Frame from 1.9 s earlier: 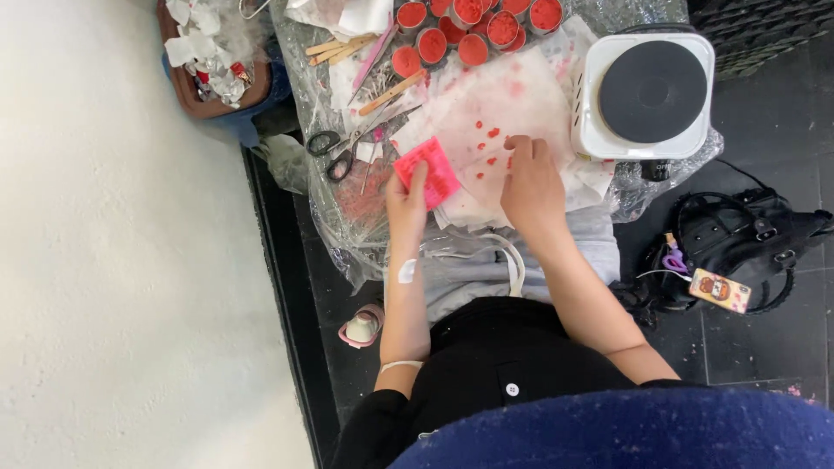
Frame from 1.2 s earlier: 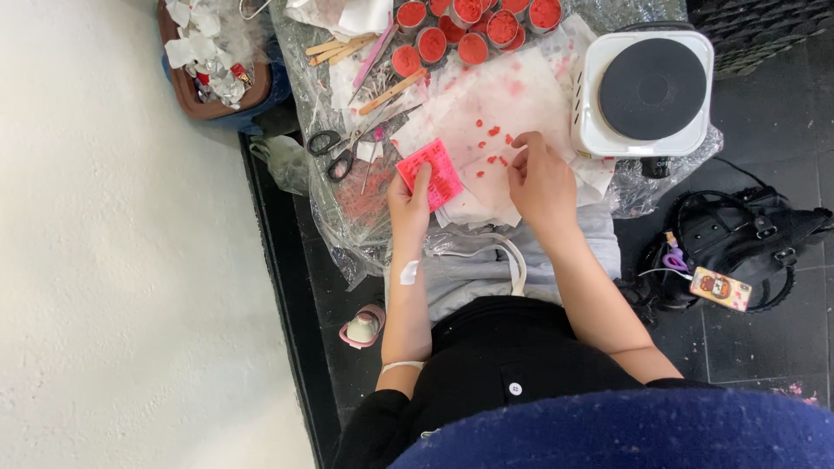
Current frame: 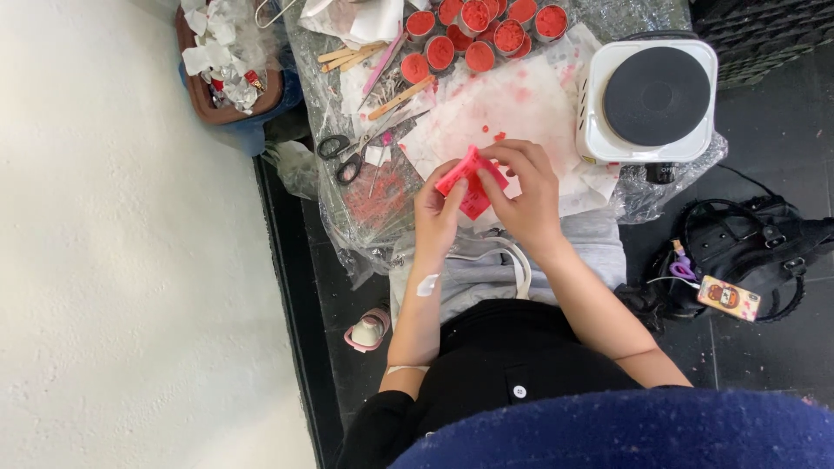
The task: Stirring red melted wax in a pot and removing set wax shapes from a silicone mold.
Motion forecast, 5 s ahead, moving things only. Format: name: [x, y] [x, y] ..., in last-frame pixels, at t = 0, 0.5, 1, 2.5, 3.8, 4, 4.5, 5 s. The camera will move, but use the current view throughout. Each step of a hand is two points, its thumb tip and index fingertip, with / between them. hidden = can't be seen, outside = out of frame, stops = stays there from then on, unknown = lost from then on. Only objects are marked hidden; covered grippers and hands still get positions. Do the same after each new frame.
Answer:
pink silicone mold: [472, 182] [471, 186] [470, 191] [491, 195] [483, 145] [481, 143] [473, 143] [464, 146]
left hand: [463, 181]/[463, 162] [462, 178]/[468, 163] [461, 181]/[468, 169] [467, 179]/[474, 179] [470, 177]/[470, 170] [472, 178]/[471, 172] [466, 177]/[464, 170] [454, 172]/[454, 163]
right hand: [482, 170]/[484, 152] [480, 176]/[484, 155] [492, 174]/[499, 150] [489, 180]/[504, 166] [484, 174]/[487, 161] stops

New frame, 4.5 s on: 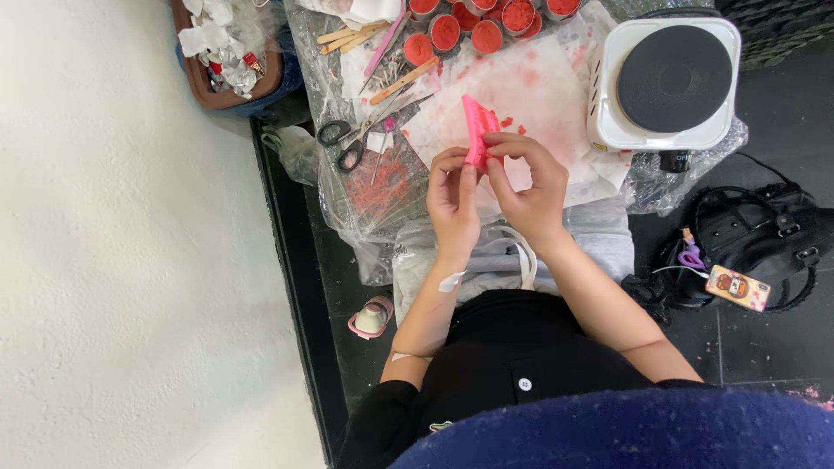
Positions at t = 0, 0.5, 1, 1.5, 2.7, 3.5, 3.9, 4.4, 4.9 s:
pink silicone mold: [480, 133] [470, 136] [447, 141] [454, 138] [467, 139] [468, 155] [467, 162] [474, 169] [479, 172]
left hand: [471, 169]/[470, 161] [460, 163]/[460, 153] [419, 162]/[424, 156] [430, 163]/[431, 155] [460, 165]/[462, 153] [422, 166]/[428, 157] [464, 166]/[432, 136] [485, 170]/[476, 146] [481, 171]/[475, 151]
right hand: [493, 159]/[494, 148] [489, 159]/[489, 148] [511, 134]/[514, 129] [503, 143]/[499, 130] [486, 155]/[483, 147] [523, 138]/[491, 137] [503, 154]/[492, 149] [497, 165]/[485, 159] [493, 169]/[485, 164]

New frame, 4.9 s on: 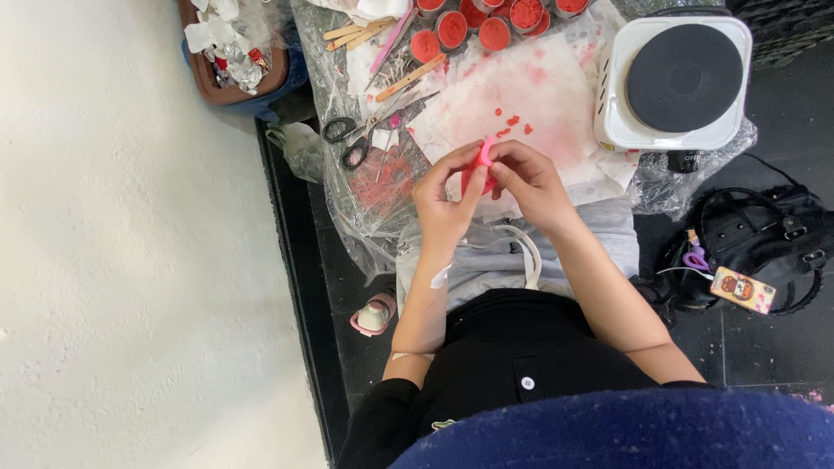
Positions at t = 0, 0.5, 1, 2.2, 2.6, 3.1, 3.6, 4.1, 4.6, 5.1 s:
pink silicone mold: [481, 169] [476, 173] [471, 187] [476, 193] [474, 189] [472, 186] [475, 187] stops
left hand: [483, 169]/[476, 149] [456, 165]/[457, 152] [472, 173]/[467, 157] [474, 172]/[482, 167] [468, 168]/[478, 159] [471, 167]/[477, 161] [476, 168]/[483, 162] [480, 164]/[482, 155] [466, 160]/[479, 155] [455, 160]/[479, 154]
right hand: [495, 167]/[487, 161] [515, 148]/[496, 139] [499, 165]/[497, 136] [497, 168]/[508, 142] [493, 164]/[497, 154] [497, 161]/[494, 147] [499, 158]/[500, 152] [501, 159]/[503, 150] [504, 158]/[503, 151] [488, 167]/[488, 148]

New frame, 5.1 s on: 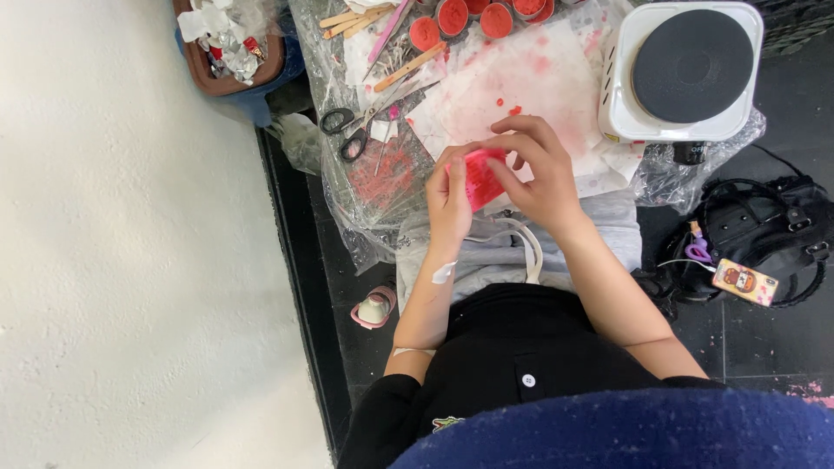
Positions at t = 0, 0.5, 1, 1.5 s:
left hand: [457, 156]/[481, 149] [460, 152]/[482, 146] [445, 148]/[475, 139] [439, 148]/[469, 140]
right hand: [490, 163]/[491, 143] [491, 157]/[493, 152] [497, 163]/[497, 157] [518, 141]/[514, 139]

